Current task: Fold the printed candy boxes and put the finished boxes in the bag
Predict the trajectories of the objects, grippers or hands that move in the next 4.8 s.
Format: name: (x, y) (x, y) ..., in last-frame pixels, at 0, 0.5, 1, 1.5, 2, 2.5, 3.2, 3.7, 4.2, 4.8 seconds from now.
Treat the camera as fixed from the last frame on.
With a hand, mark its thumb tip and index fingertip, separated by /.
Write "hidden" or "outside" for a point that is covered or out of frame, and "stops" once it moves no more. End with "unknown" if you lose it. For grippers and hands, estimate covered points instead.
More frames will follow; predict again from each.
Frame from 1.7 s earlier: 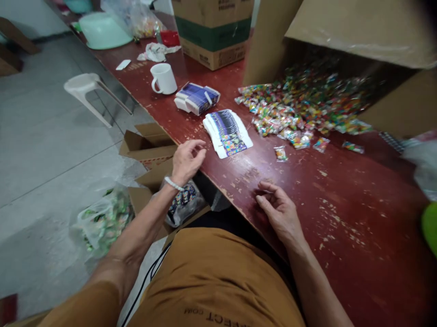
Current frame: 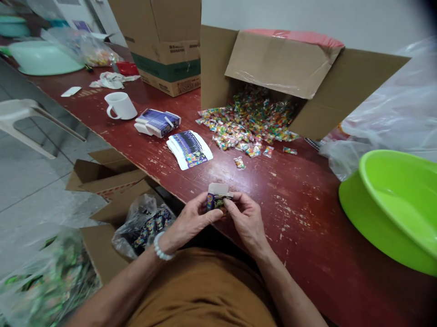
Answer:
purple printed candy box: (217, 201) (214, 220) (208, 218) (210, 210) (210, 217) (180, 246) (199, 210) (203, 216) (199, 216) (192, 214)
small wrapped candy packet: (240, 163) (240, 163) (240, 163) (240, 163) (240, 163) (238, 165) (202, 199) hidden hidden hidden
left hand: (223, 213)/(222, 202) (216, 206)/(217, 205) (210, 191)/(223, 200) (208, 186)/(226, 190) (212, 195)/(219, 193) (180, 250)/(185, 239) (206, 210)/(208, 201) (208, 196)/(213, 201) (196, 186)/(219, 193) (191, 186)/(206, 186)
right hand: (223, 200)/(223, 199) (222, 199)/(223, 205) (218, 200)/(217, 201) (217, 192)/(217, 196) (218, 191)/(216, 197) (234, 167)/(237, 166) (210, 196)/(209, 185) (208, 201)/(209, 202) (204, 200)/(206, 205) (200, 209)/(202, 193)

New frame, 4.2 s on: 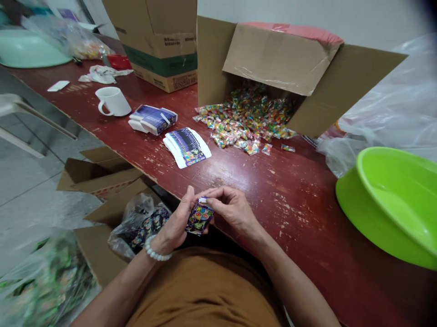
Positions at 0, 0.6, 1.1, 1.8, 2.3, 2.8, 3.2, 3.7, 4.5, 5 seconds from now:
purple printed candy box: hidden hidden hidden hidden hidden hidden hidden (198, 166) (211, 222) (208, 227)
purple printed candy box: hidden hidden hidden hidden hidden (194, 158) (194, 155) (200, 164) (214, 219) (216, 214)
left hand: (196, 185)/(219, 191) (190, 185)/(206, 185) (199, 188)/(211, 189) (201, 190)/(217, 195) (201, 197)/(210, 193) (128, 197)/(128, 193) (192, 159)/(186, 150) (200, 168)/(189, 168) (218, 233)/(229, 230) (216, 220)/(230, 225)
right hand: (204, 199)/(206, 204) (201, 208)/(202, 192) (205, 201)/(203, 202) (207, 202)/(208, 207) (203, 217)/(201, 203) (223, 203)/(223, 193) (226, 202)/(224, 197) (227, 194)/(229, 186) (219, 208)/(216, 193) (219, 209)/(220, 208)

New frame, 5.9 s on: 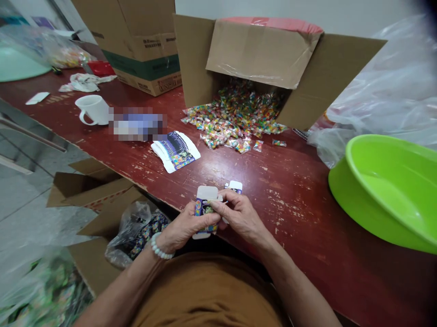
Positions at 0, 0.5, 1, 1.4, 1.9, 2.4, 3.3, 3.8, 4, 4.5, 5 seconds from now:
purple printed candy box: (206, 213) (210, 212) (209, 223) (203, 222) (206, 218) (204, 219) (182, 240) (188, 223) (190, 216) (195, 219) (190, 226)
small wrapped candy packet: (258, 145) (258, 145) (258, 145) (258, 145) (258, 145) (258, 145) (255, 145) (217, 175) (201, 194) (194, 198) hidden
left hand: (221, 214)/(219, 214) (211, 212)/(205, 193) (211, 208)/(204, 193) (203, 192)/(219, 200) (205, 196)/(215, 215) (210, 197)/(216, 192) (182, 228)/(181, 227) unknown
right hand: (213, 202)/(212, 207) (217, 201)/(219, 195) (215, 202)/(218, 203) (211, 202)/(211, 206) (211, 196)/(213, 199) (213, 204)/(211, 205) (253, 147)/(254, 142) (223, 172)/(222, 170) (205, 190)/(202, 188) (201, 193)/(199, 193) (196, 206)/(198, 198)

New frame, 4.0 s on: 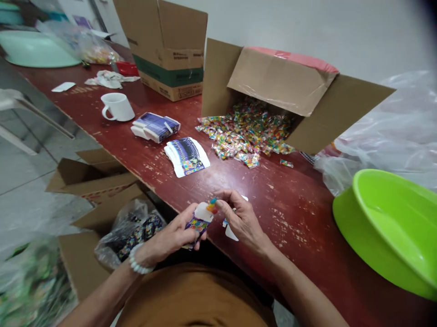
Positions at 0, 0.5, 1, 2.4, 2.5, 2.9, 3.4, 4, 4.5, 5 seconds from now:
purple printed candy box: (197, 225) (202, 229) (198, 236) hidden hidden hidden hidden hidden hidden hidden
purple printed candy box: (233, 223) (233, 223) (233, 223) (235, 215) (234, 219) (224, 252) (222, 253) (214, 260) (217, 240) (218, 229)
small wrapped candy packet: (212, 205) (203, 215) hidden hidden hidden hidden hidden hidden hidden hidden
left hand: (201, 235)/(209, 219) (206, 240)/(212, 216) (204, 211)/(212, 219) (146, 215)/(145, 209) (166, 217)/(165, 209) (223, 222)/(222, 204) (217, 251)/(207, 250) (227, 280)/(230, 283) (237, 260)/(228, 250) (222, 231)/(208, 203)
right hand: (216, 202)/(213, 199) (212, 204)/(209, 203) (208, 217)/(208, 208) (236, 213)/(244, 197) (235, 216)/(244, 201) (238, 210)/(240, 199) (225, 240)/(229, 224) (225, 231)/(220, 229) (221, 240)/(225, 211) (226, 219)/(234, 205)

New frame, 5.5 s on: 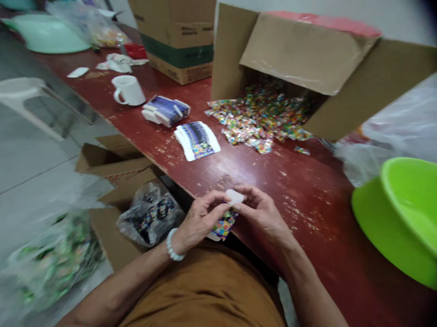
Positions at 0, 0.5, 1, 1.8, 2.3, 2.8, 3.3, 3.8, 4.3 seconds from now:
purple printed candy box: (224, 221) (221, 231) (219, 229) (218, 212) (208, 225) (186, 209) (213, 199) (212, 209) (210, 210)
small wrapped candy packet: hidden hidden hidden (265, 143) (265, 143) (244, 163) (225, 186) hidden hidden
left hand: (231, 204)/(231, 202) (227, 201)/(240, 208) (228, 206)/(242, 198) (221, 184)/(236, 187) (215, 206)/(219, 208) (187, 211)/(191, 209) (218, 206)/(223, 197) (216, 188)/(223, 195) (212, 182)/(227, 185)
right hand: (234, 204)/(234, 194) (229, 214)/(232, 214) (229, 212)/(232, 213) (228, 198)/(225, 203) (263, 147)/(263, 140) (246, 166)/(243, 168) (222, 191)/(224, 186) (222, 195)/(222, 185) (223, 199)/(215, 197)

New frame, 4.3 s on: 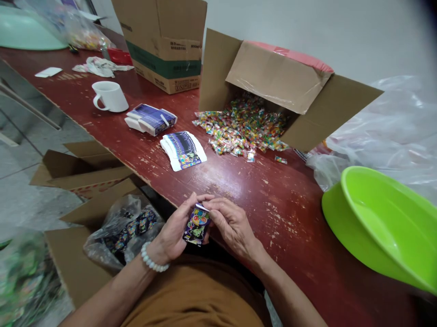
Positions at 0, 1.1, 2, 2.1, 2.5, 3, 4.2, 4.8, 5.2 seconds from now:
purple printed candy box: (197, 224) (108, 228) hidden hidden hidden hidden hidden hidden hidden
purple printed candy box: hidden (188, 165) (188, 159) (189, 158) (189, 166) (209, 188) (215, 225) (222, 210) (220, 220)
left hand: (199, 194)/(214, 197) (109, 208)/(111, 204) (188, 164)/(182, 154) (188, 163)/(181, 154) (190, 170)/(184, 165) (204, 186)/(194, 186) (218, 237)/(225, 238) (222, 209)/(211, 188) (220, 211)/(218, 200)
right hand: (211, 212)/(202, 210) (217, 214)/(219, 202) (221, 207)/(219, 207) (221, 207)/(219, 206) (221, 207)/(218, 206) (222, 194)/(225, 187) (222, 212)/(224, 185) (226, 198)/(228, 189) (229, 200)/(226, 203)

